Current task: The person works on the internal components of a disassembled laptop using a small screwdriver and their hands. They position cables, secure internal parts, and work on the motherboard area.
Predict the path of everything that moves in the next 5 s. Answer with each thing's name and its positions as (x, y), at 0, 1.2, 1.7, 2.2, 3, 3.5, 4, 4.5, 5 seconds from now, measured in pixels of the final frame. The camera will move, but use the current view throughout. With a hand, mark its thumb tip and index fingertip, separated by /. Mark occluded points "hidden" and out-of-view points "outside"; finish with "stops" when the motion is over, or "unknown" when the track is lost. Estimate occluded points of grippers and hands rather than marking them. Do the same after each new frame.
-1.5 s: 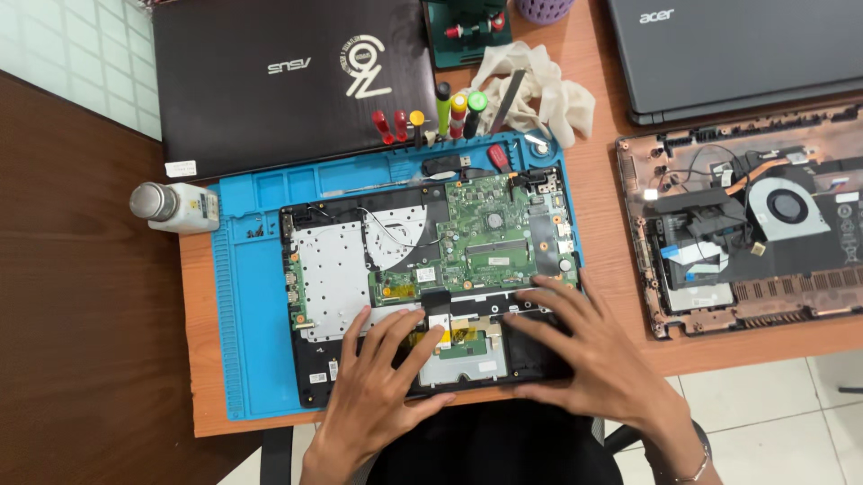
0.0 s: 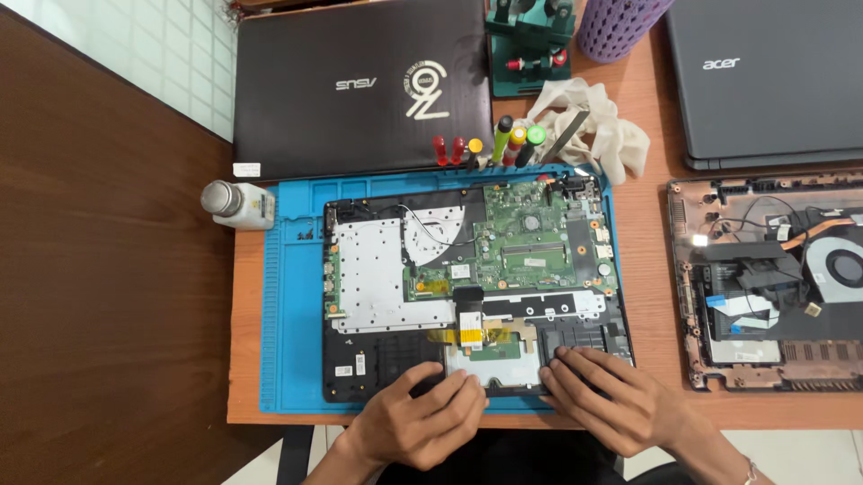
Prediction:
disassembled laptop with exposed green motherboard: (469, 287) (471, 305) (471, 298) (473, 286) (481, 304) (473, 299) stops
left hand: (482, 404)/(477, 400) (458, 412)/(463, 402) (458, 407)/(468, 395) (451, 402)/(463, 386) (475, 407)/(477, 398) (466, 408)/(470, 393) (468, 423)/(468, 395) (470, 429)/(469, 398) (475, 429)/(472, 397)
right hand: (556, 393)/(546, 372) (619, 349)/(618, 287) (611, 355)/(613, 299) (634, 346)/(622, 300) (627, 278)/(637, 238) (596, 220)/(592, 195) (615, 225)/(593, 187) (616, 218)/(601, 195) (625, 217)/(605, 198)

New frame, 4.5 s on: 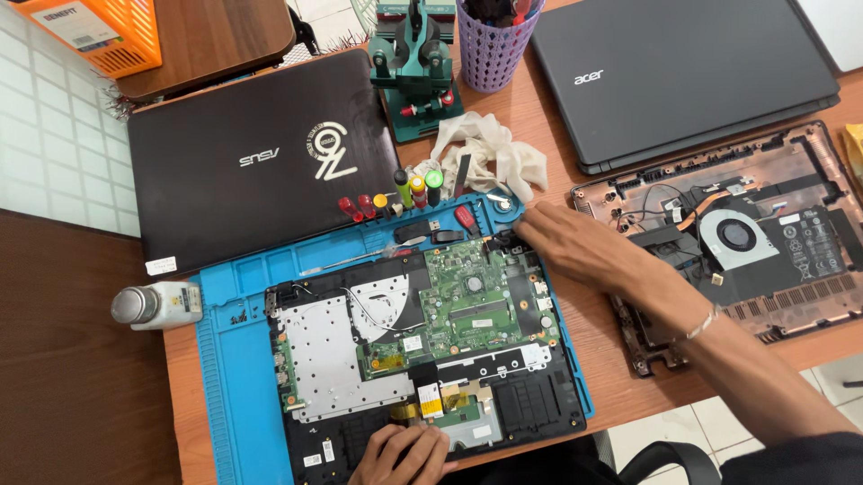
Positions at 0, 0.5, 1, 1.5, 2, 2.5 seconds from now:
left hand: (453, 472)/(446, 441) (459, 471)/(448, 438) (275, 330)/(262, 304) (280, 309)/(270, 276) (278, 301)/(266, 276) (268, 292)/(267, 286)
right hand: (542, 236)/(523, 218) (550, 233)/(528, 219) (530, 232)/(523, 217) (535, 225)/(519, 214) (524, 217)/(520, 210) (520, 213)/(518, 207)

